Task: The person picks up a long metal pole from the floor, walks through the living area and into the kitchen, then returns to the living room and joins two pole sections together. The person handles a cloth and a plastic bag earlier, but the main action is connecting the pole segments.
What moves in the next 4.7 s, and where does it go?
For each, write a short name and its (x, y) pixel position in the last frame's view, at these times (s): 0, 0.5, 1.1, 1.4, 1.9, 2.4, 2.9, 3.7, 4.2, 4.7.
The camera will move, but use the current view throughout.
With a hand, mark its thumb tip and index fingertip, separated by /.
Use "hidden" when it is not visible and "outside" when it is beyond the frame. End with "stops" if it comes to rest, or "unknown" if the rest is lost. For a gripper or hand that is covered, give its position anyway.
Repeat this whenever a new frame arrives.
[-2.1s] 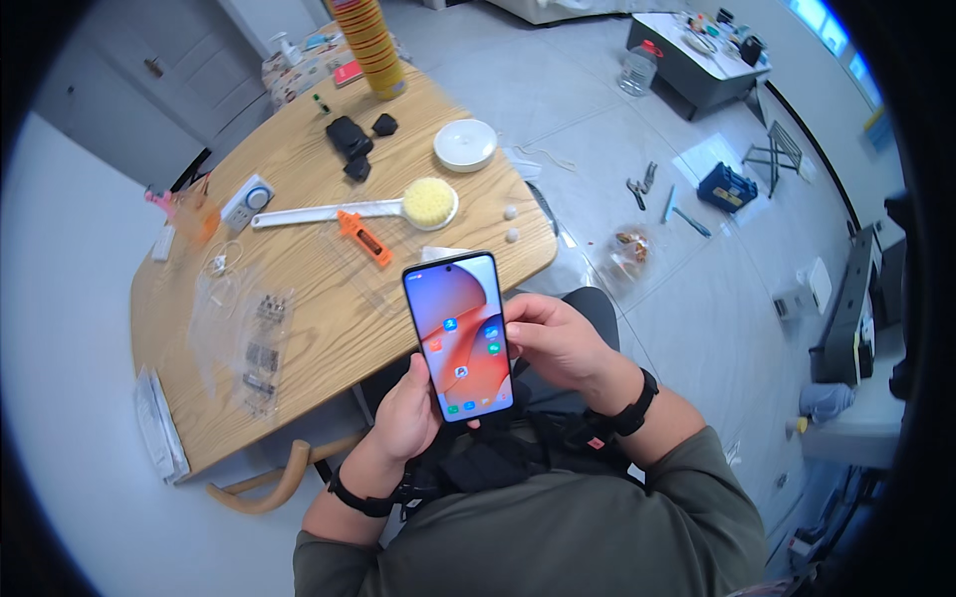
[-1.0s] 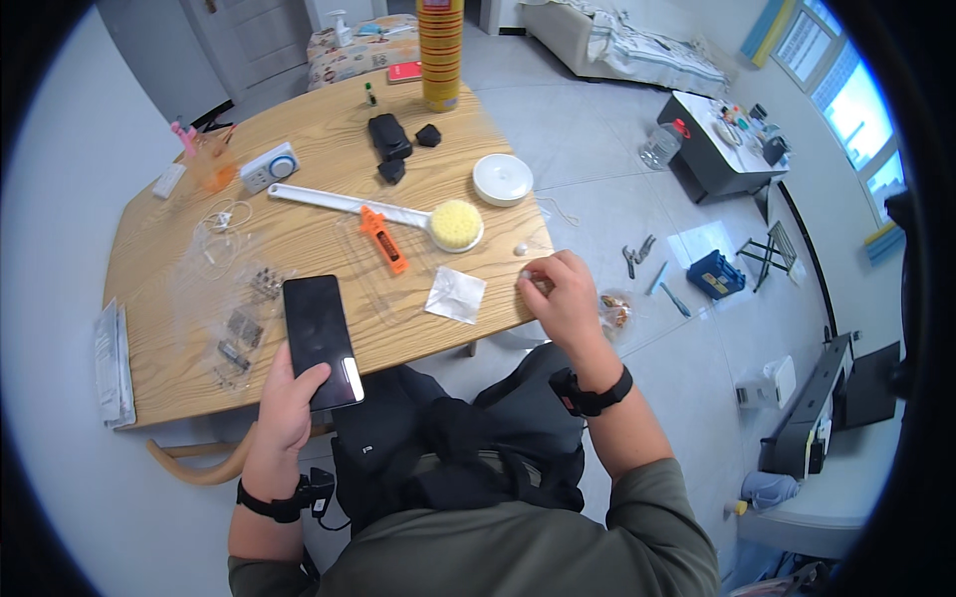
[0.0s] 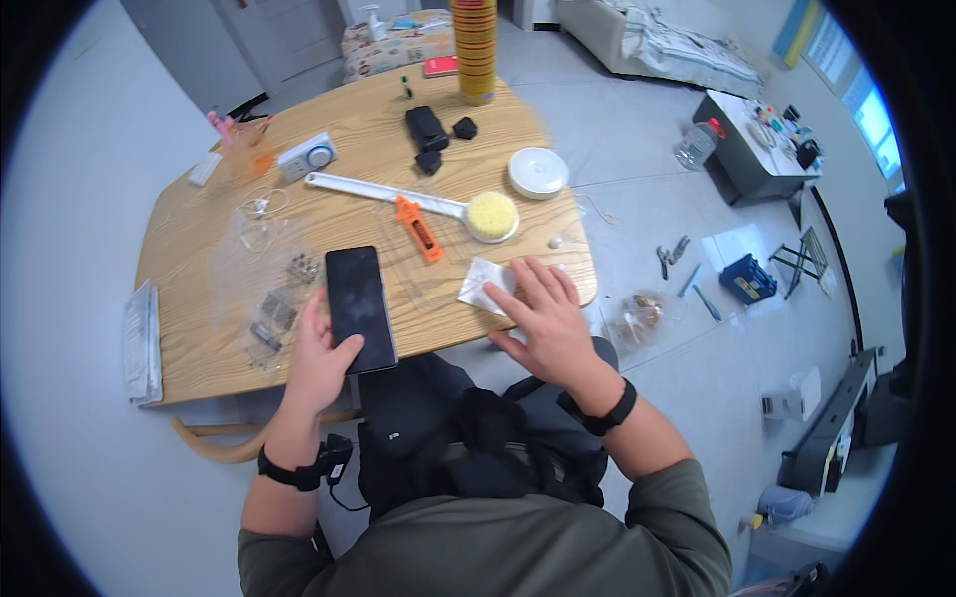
clear plastic bag with dark printed patches: (281, 306) (281, 306) (281, 306) (281, 306) (281, 306) (280, 309) (276, 294) (256, 343) (286, 371) (312, 386)
left hand: (357, 341)/(327, 293) (363, 352)/(345, 310) (359, 353)/(339, 315) (353, 351)/(337, 319) (464, 423)/(475, 363) (277, 324)/(261, 330) (284, 331)/(258, 298) (233, 340)/(227, 345) (275, 336)/(277, 346) (261, 340)/(285, 366)
right hand: (503, 337)/(498, 291) (509, 312)/(512, 292) (508, 302)/(513, 296) (511, 315)/(509, 303) (470, 400)/(464, 390) (490, 375)/(481, 351) (494, 367)/(487, 342) (497, 364)/(489, 339) (452, 289)/(465, 243) (460, 281)/(465, 232)

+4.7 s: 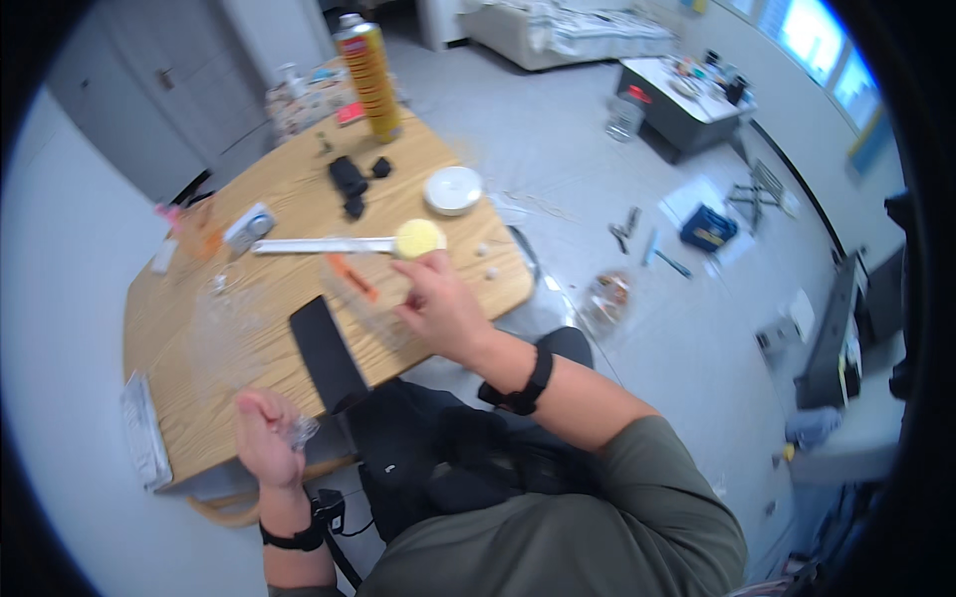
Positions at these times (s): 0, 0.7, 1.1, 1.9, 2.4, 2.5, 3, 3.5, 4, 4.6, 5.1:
clear plastic bag with dark printed patches: (296, 433) (318, 413) (520, 427) hidden hidden hidden hidden hidden hidden hidden hidden
clear plastic tray with orange label: (367, 296) (454, 331) (466, 323) (488, 310) (416, 271) (405, 300) (526, 485) outside (605, 579) (593, 362) (592, 361)
left hand: (239, 398)/(266, 418) (288, 396)/(284, 366) (536, 456)/(538, 398) (487, 334)/(495, 301) (425, 273)/(412, 254) (427, 291)/(410, 277) (531, 487)/(501, 477) outside/(496, 594) outside/(496, 552) unknown
right hand: (403, 308)/(395, 263) (512, 361)/(512, 351) (550, 446)/(554, 436) (553, 310)/(544, 306) (602, 249)/(595, 253) (629, 232)/(623, 236) (637, 312)/(624, 312) (618, 590)/(545, 596) (600, 564)/(563, 584) (588, 350)/(570, 367) (591, 348)/(575, 363)

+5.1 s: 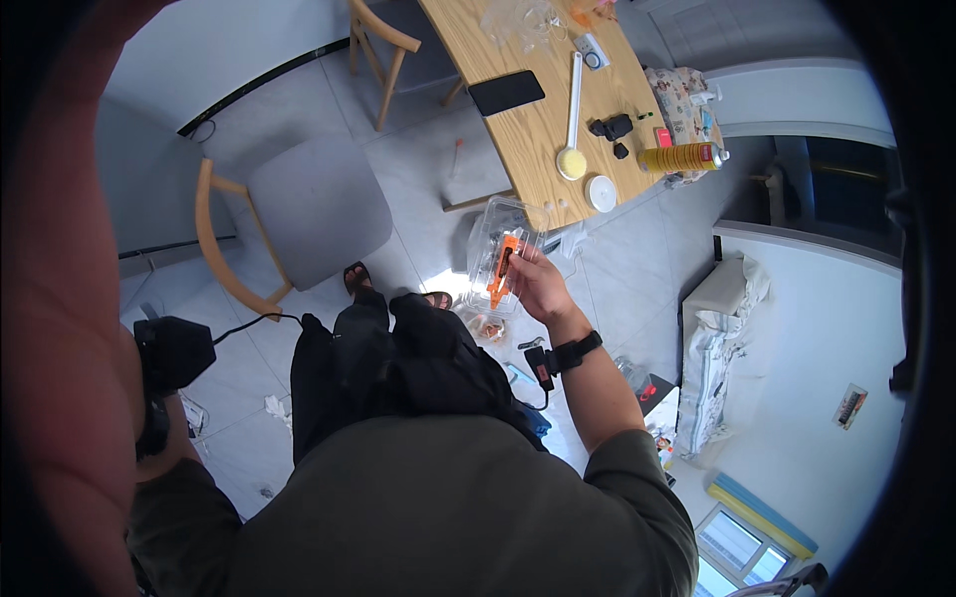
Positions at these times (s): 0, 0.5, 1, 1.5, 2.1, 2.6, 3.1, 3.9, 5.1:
clear plastic tray with orange label: (503, 257) (504, 256) (488, 240) (461, 206) (449, 187) (455, 186) (451, 192) (443, 229) (529, 451)
clear film with orange tab: (456, 154) (456, 154) (456, 154) (456, 154) (456, 154) (456, 154) (453, 161) (447, 183) hidden
wooden chair with grey seat: (306, 216) (306, 216) (306, 216) (306, 216) (310, 194) (314, 200) (318, 205) (306, 210) (304, 203)
right hand: (513, 256)/(503, 246) (510, 257)/(500, 246) (488, 240)/(483, 236) (466, 202)/(470, 198) (456, 178)/(458, 181) (455, 178)/(458, 179) (453, 185)/(452, 190) (440, 237)/(446, 237) (499, 440)/(497, 419)

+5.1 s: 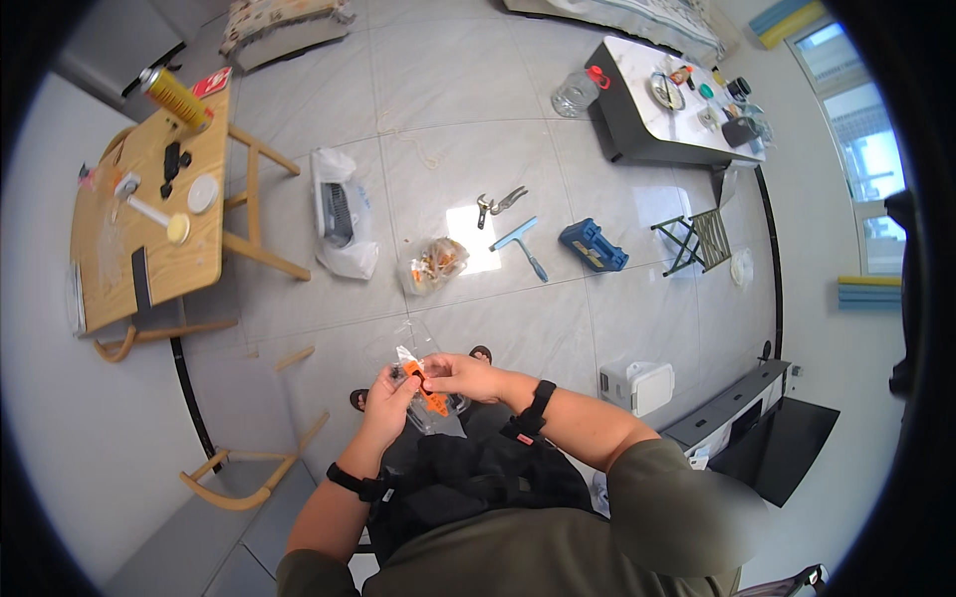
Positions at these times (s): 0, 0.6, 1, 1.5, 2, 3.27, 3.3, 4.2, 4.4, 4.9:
clear plastic tray with orange label: (423, 373) (464, 269) (439, 272) (446, 264) (416, 245) (416, 245) (416, 245) hidden hidden hidden
left hand: (414, 377)/(415, 367) (431, 294)/(423, 288) (426, 279)/(421, 277) (424, 293)/(426, 293) (420, 291)/(421, 287) (412, 286)/(413, 281) (412, 285)/(412, 281) (332, 269)/(316, 282) (365, 264)/(352, 271) (399, 284)/(396, 283)
right hand: (425, 385)/(411, 368) (477, 284)/(477, 279) (447, 291)/(452, 292) (444, 275)/(447, 281) (439, 269)/(443, 275) (424, 266)/(421, 260) (426, 270)/(421, 263) (547, 336)/(547, 339) (551, 398)/(548, 403) (442, 501)/(438, 503)

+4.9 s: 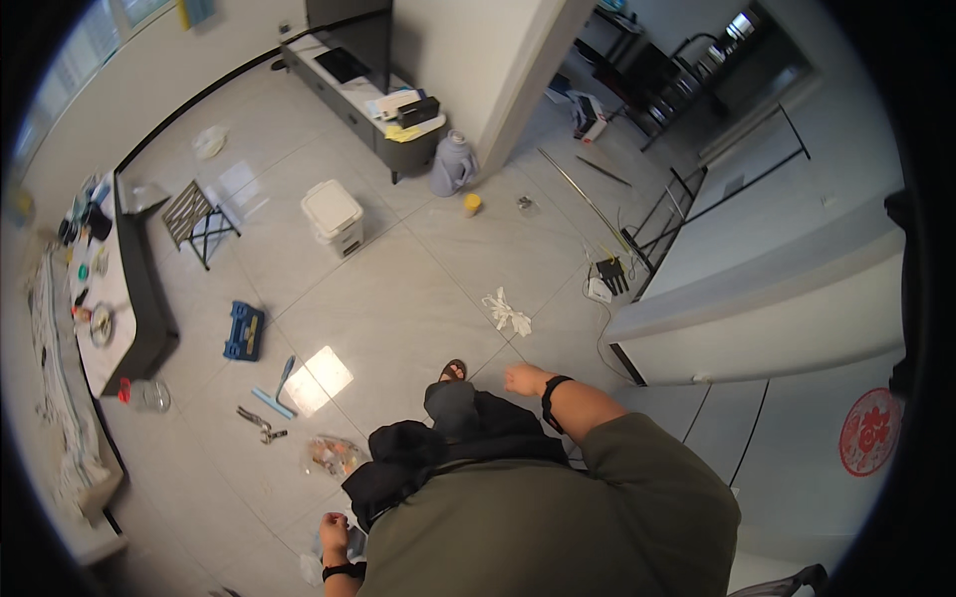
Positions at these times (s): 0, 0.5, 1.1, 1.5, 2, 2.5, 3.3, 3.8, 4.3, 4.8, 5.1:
left hand: (342, 518)/(343, 518) (327, 389)/(321, 390) (347, 221)/(343, 223) (381, 180)/(377, 183) (393, 165)/(388, 168) (388, 160)/(384, 164) (392, 167)/(388, 168) (470, 155)/(464, 156) (542, 152)/(535, 152) (579, 113)/(573, 114) (569, 106)/(563, 107)
right hand: (506, 389)/(513, 387) (533, 342)/(538, 346) (545, 278)/(547, 286) (552, 265)/(557, 273) (557, 202)/(559, 208) (547, 199)/(550, 208) (552, 214)/(556, 224) (593, 275)/(593, 285) (632, 254)/(630, 261) (663, 197)/(662, 204) (659, 172)/(659, 179)

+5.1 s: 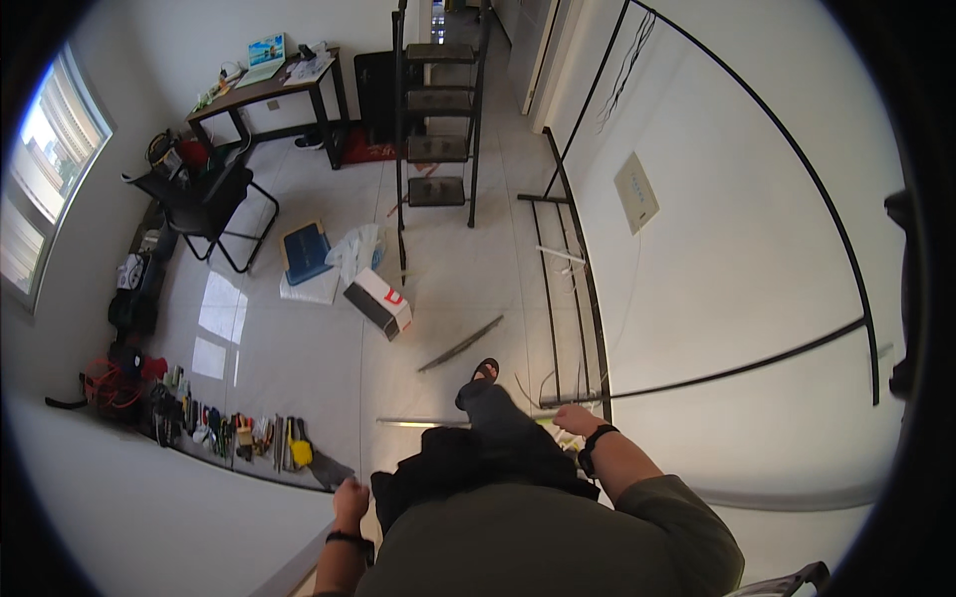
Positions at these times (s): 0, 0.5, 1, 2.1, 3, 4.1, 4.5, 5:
left hand: (364, 487)/(359, 490) (356, 460)/(352, 468) (338, 408)/(338, 409) (299, 455)/(302, 455) (229, 405)/(230, 414) (165, 305)/(152, 328) (164, 316)/(155, 335) (169, 334)/(155, 350)
right hand: (554, 423)/(559, 423) (506, 312)/(513, 317) (517, 305)/(522, 308) (328, 262)/(333, 262) (231, 249)/(235, 250) (135, 259)/(130, 279) (145, 273)/(147, 290) (155, 271)/(156, 287)

